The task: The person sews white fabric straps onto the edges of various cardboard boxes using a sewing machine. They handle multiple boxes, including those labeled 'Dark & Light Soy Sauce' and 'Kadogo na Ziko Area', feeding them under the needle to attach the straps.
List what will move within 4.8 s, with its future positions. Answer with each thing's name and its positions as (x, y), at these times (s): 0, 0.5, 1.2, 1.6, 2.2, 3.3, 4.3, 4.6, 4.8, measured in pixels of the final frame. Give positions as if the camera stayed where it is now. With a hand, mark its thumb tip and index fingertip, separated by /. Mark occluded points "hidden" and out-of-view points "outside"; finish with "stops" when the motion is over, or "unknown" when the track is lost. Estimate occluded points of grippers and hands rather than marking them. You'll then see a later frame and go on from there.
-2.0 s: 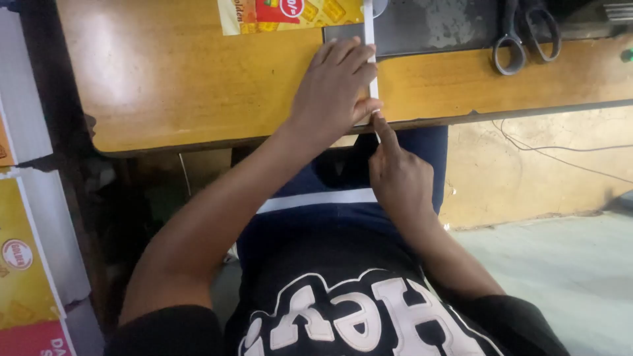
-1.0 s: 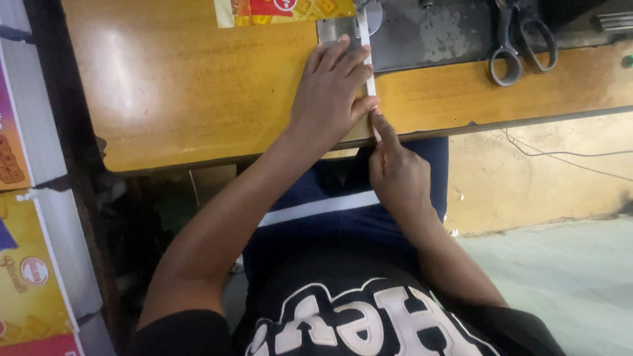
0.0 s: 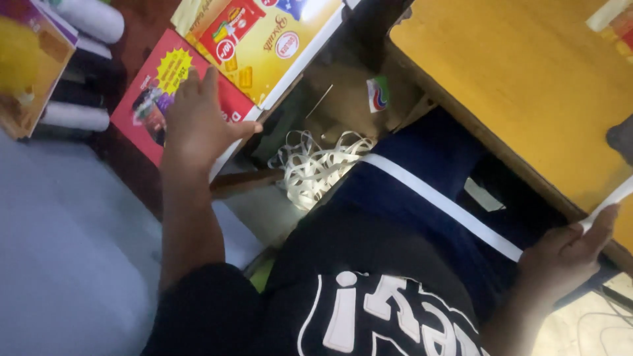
white fabric strap: (608, 203) (621, 196) (622, 194) outside outside (621, 214) (622, 195) outside outside
red soy sauce card: (173, 109) (173, 109) (176, 105) (306, 109) (520, 115) (513, 130) (515, 127) (512, 126) (507, 125)
left hand: (262, 125)/(211, 67) (269, 89)/(231, 50) (240, 131)/(226, 111) unknown
right hand: (585, 232)/(614, 209) (583, 235)/(615, 211) (584, 234)/(616, 210) (577, 235)/(596, 217) (586, 224)/(620, 201) (618, 225)/outside (582, 225)/(616, 206) (577, 222)/(614, 207) (582, 225)/(616, 206)

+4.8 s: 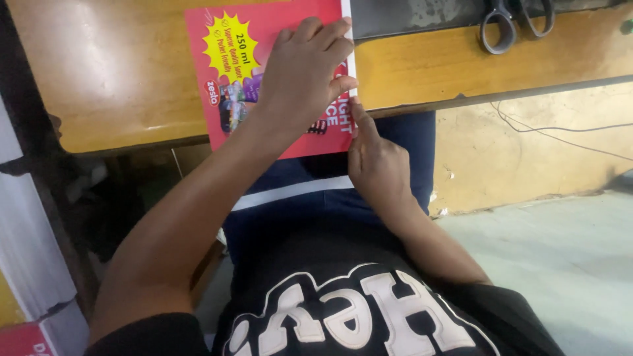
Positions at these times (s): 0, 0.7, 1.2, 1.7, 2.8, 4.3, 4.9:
white fabric strap: (352, 71) (349, 49) (357, 93) (354, 91) (350, 59) (341, 27) (349, 45)
red soy sauce card: (272, 81) (267, 57) (271, 50) (271, 55) (265, 28) outside (221, 11)
left hand: (351, 79)/(347, 45) (349, 60)/(343, 26) (354, 48)/(343, 26) (359, 63)/(339, 43) (353, 72)/(343, 32) (322, 4)/(334, 1) (327, 16)/(345, 8)
right hand: (357, 136)/(358, 101) (354, 116)/(357, 82) (358, 122)/(361, 88) (365, 149)/(359, 106) (362, 121)/(355, 84) (350, 45)/(342, 8) (360, 62)/(351, 35)

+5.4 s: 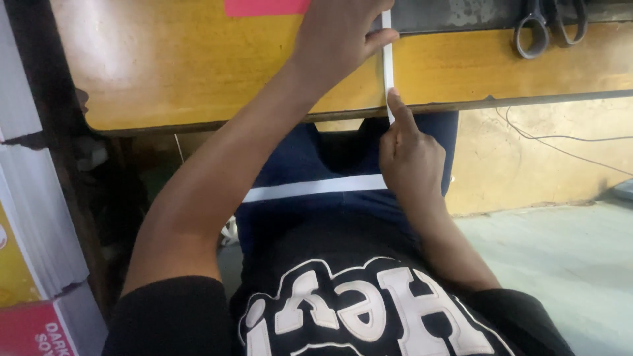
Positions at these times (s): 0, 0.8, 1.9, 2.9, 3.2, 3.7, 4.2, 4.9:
white fabric strap: (389, 77) (389, 67) (393, 79) (391, 86) (391, 80) (389, 63) (389, 57) (390, 28)
red soy sauce card: (265, 6) outside outside outside outside hidden hidden hidden
left hand: (397, 31)/(382, 8) (397, 79)/(391, 38) (407, 61)/(397, 24) (400, 63)/(393, 29) (400, 95)/(395, 58) (396, 75)/(392, 37) (375, 66)/(394, 51) (376, 15)/outside
right hand: (396, 127)/(393, 93) (398, 139)/(393, 100) (390, 138)/(392, 94) (396, 152)/(395, 111) (394, 149)/(393, 112) (394, 133)/(392, 96) (397, 101)/(394, 64) (396, 47)/(389, 14)

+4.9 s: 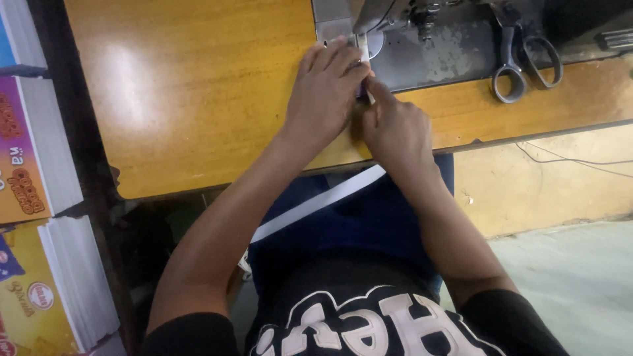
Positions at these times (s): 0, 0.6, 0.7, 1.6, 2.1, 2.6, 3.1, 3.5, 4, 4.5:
white fabric strap: (370, 94) (367, 79) (367, 79) (376, 141) (377, 133) (373, 118) (372, 113) (370, 106) (373, 93) (363, 76)
left hand: (356, 85)/(367, 71) (354, 76)/(368, 60) (356, 82)/(371, 58) (382, 127)/(371, 102) (382, 142)/(376, 118) (372, 103)/(370, 88) (350, 100)/(370, 88) (355, 92)/(367, 80) outside outside
right hand: (377, 109)/(368, 81) (372, 81)/(364, 62) (375, 86)/(366, 66) (390, 189)/(381, 155) (390, 188)/(383, 156) (384, 147)/(375, 118) (382, 127)/(371, 99) (380, 125)/(368, 92) (411, 104)/(412, 82) (499, 83)/(528, 18)

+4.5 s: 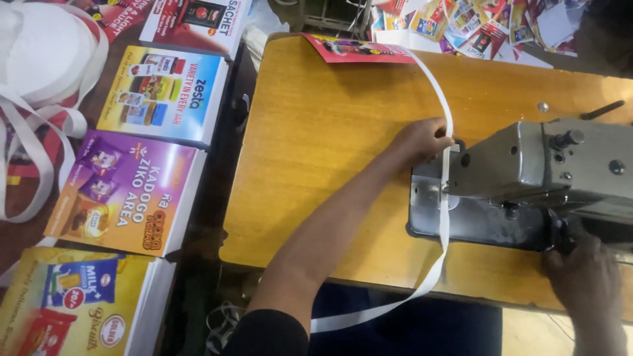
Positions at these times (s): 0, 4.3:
black-handled scissors: (562, 232) (545, 238)
right hand: (550, 258)/(572, 218) (527, 265)/(525, 220)

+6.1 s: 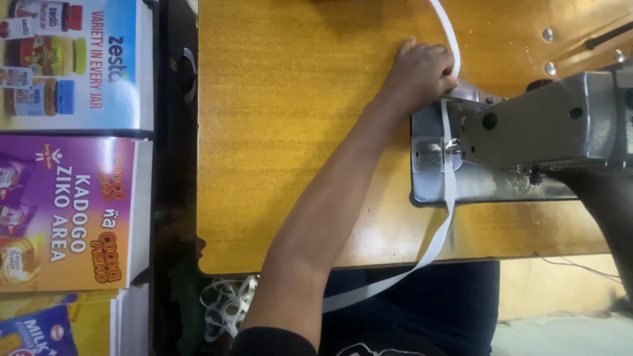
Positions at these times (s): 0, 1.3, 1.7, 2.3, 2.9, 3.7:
white fabric strap: (450, 193) (448, 207) (448, 207) (465, 243) (458, 241) (451, 221)
left hand: (457, 81)/(445, 84) (441, 52)/(441, 52) (421, 119)/(423, 127) outside (272, 341)/(271, 321) (470, 226)/(466, 188)

